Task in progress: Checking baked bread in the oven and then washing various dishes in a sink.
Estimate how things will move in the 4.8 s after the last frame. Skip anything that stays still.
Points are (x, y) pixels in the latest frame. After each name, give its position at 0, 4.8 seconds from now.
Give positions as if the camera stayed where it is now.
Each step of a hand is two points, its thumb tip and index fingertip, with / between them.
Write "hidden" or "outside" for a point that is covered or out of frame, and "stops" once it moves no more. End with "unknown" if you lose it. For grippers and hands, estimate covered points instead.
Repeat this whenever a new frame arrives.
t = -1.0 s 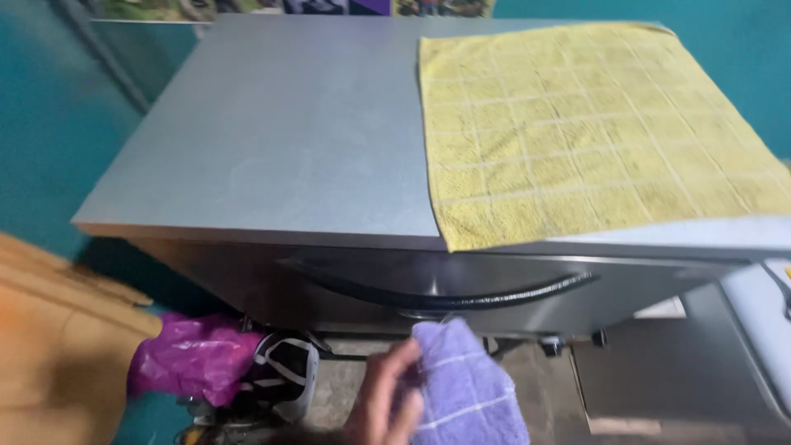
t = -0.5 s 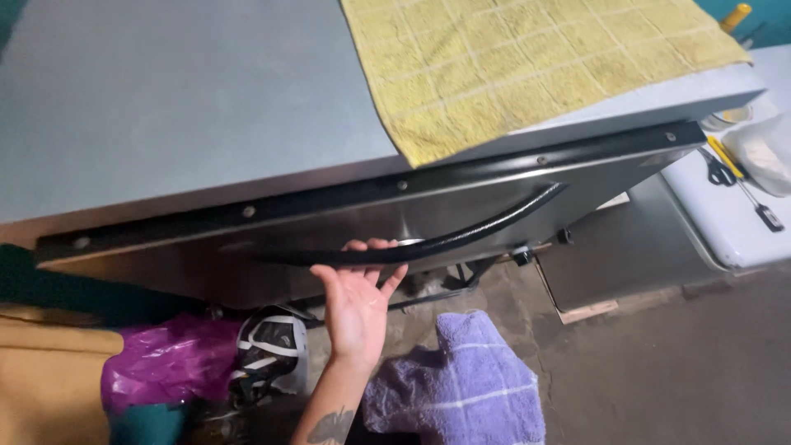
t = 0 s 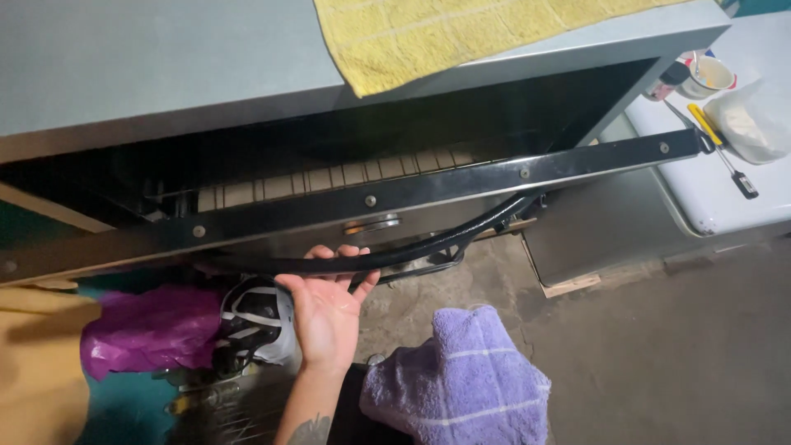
purple towel: (467, 381) (359, 239)
oven door with black handle: (371, 222) (393, 287)
right hand: (449, 441)/(436, 438) (370, 213)/(369, 209)

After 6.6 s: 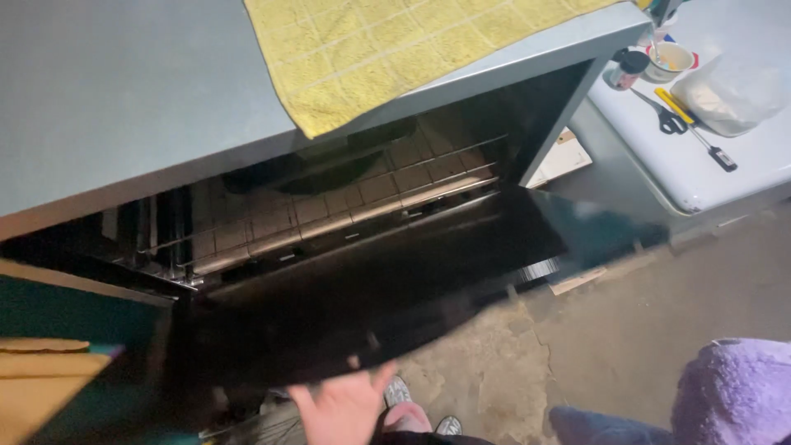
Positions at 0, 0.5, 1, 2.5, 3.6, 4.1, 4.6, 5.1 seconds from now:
purple towel: hidden hidden (568, 338) (657, 173) (662, 186) stops
oven door with black handle: hidden (349, 221) (373, 203) hidden hidden hidden hidden hidden

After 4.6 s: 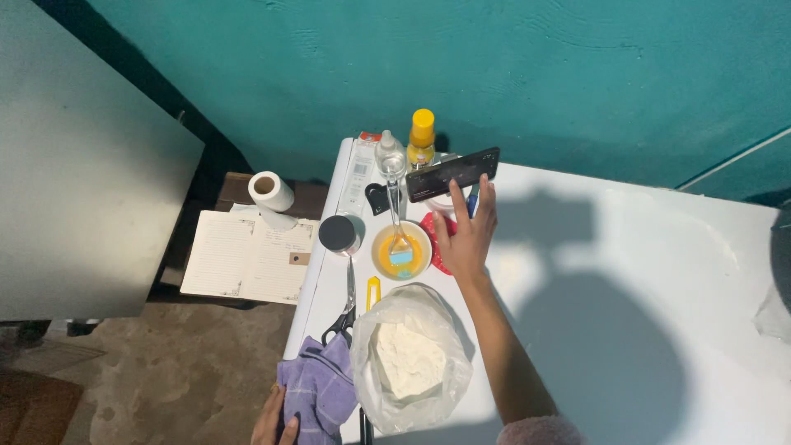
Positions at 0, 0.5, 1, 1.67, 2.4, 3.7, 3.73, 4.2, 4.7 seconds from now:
purple towel: (318, 389) (318, 389) (318, 389) (334, 387) (276, 370) (231, 410) (226, 407) (254, 394) (261, 402)
left hand: (292, 415)/(279, 387) (279, 408)/(255, 386) (253, 438)/(233, 418) outside/(258, 430) (204, 407)/(228, 376) (146, 405)/(191, 394) (141, 395)/(187, 386) (183, 443)/(207, 389) outside/(244, 427)
right hand: (436, 215)/(452, 183) (512, 289)/(493, 291) (415, 407)/(421, 404) (313, 443)/(346, 444) (269, 424)/(281, 407) outside/(175, 440) outside/(178, 440) (230, 404)/(246, 375) (250, 421)/(248, 408)

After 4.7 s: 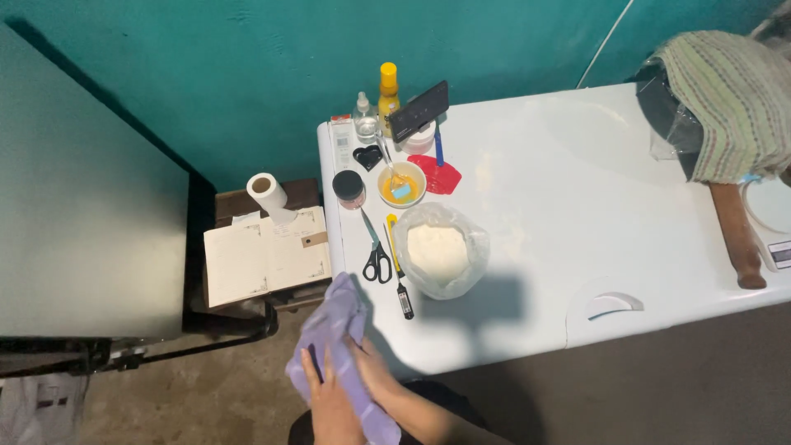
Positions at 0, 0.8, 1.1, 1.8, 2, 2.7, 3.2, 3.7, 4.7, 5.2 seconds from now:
purple towel: (339, 349) (364, 378) (346, 386) (353, 367) (361, 374) (358, 327) (337, 318) (354, 368) (377, 364) (391, 382)
left hand: (365, 372)/(348, 334) (373, 396)/(346, 359) (327, 370)/(332, 366) (305, 438)/(313, 379) (300, 377)/(307, 327) (315, 386)/(318, 332) (325, 377)/(327, 339) (316, 359)/(278, 293) (344, 349)/(297, 315) (365, 368)/(315, 344)
right hand: (350, 330)/(338, 335) (368, 350)/(337, 371) (354, 388)/(329, 407) (341, 346)/(346, 319) (360, 338)/(355, 324) (343, 332)/(342, 318) (331, 328)/(336, 294) (319, 357)/(330, 318) (352, 361)/(358, 312) (373, 368)/(368, 334)

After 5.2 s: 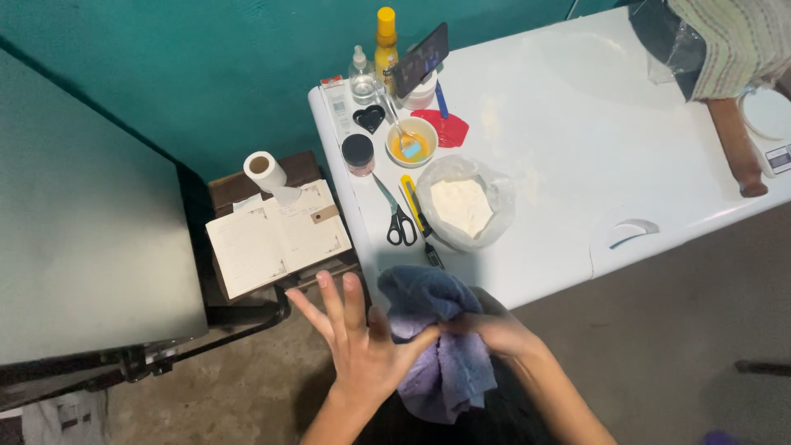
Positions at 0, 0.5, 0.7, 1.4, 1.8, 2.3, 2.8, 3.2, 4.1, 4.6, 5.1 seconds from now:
purple towel: (439, 340) (442, 340) (435, 348) (423, 314) (401, 335) (374, 328) (417, 327) (440, 337) (422, 286) (418, 283) (424, 290)
left hand: (437, 330)/(385, 315) (443, 338)/(371, 313) (438, 339)/(370, 324) (424, 327)/(356, 298) (407, 340)/(390, 301) (340, 326)/(362, 283) (418, 340)/(395, 302) (409, 332)/(387, 312) (324, 331)/(313, 312) (355, 324)/(341, 295) (442, 336)/(426, 304)
right hand: (441, 328)/(423, 297) (442, 338)/(420, 304) (432, 346)/(416, 318) (425, 335)/(424, 318) (439, 374)/(386, 349) (418, 342)/(399, 289) (418, 294)/(413, 257) (433, 288)/(436, 269) (407, 304)/(407, 274) (409, 319)/(428, 279) (503, 343)/(509, 331)

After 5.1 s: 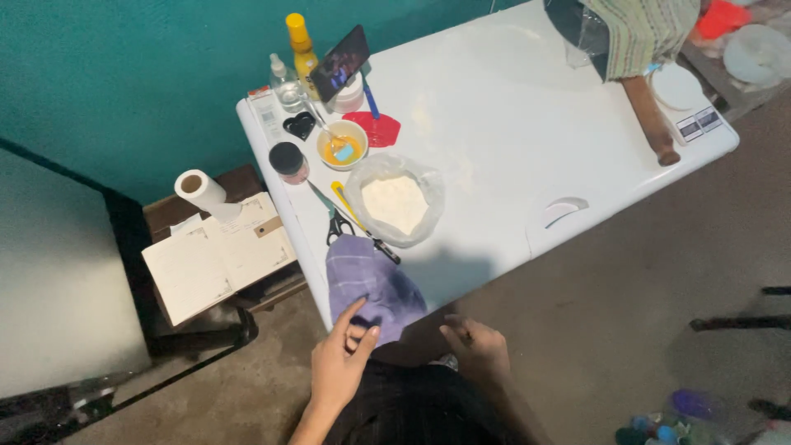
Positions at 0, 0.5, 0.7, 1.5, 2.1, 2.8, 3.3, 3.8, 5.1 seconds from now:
left hand: (379, 332)/(363, 302) (545, 358)/(534, 333) (572, 339)/(560, 316) (763, 218)/(739, 198) outside outside outside outside outside
right hand: (446, 331)/(451, 319) (584, 351)/(586, 339) (618, 347)/(617, 335) (744, 292)/(743, 288) outside outside outside outside outside

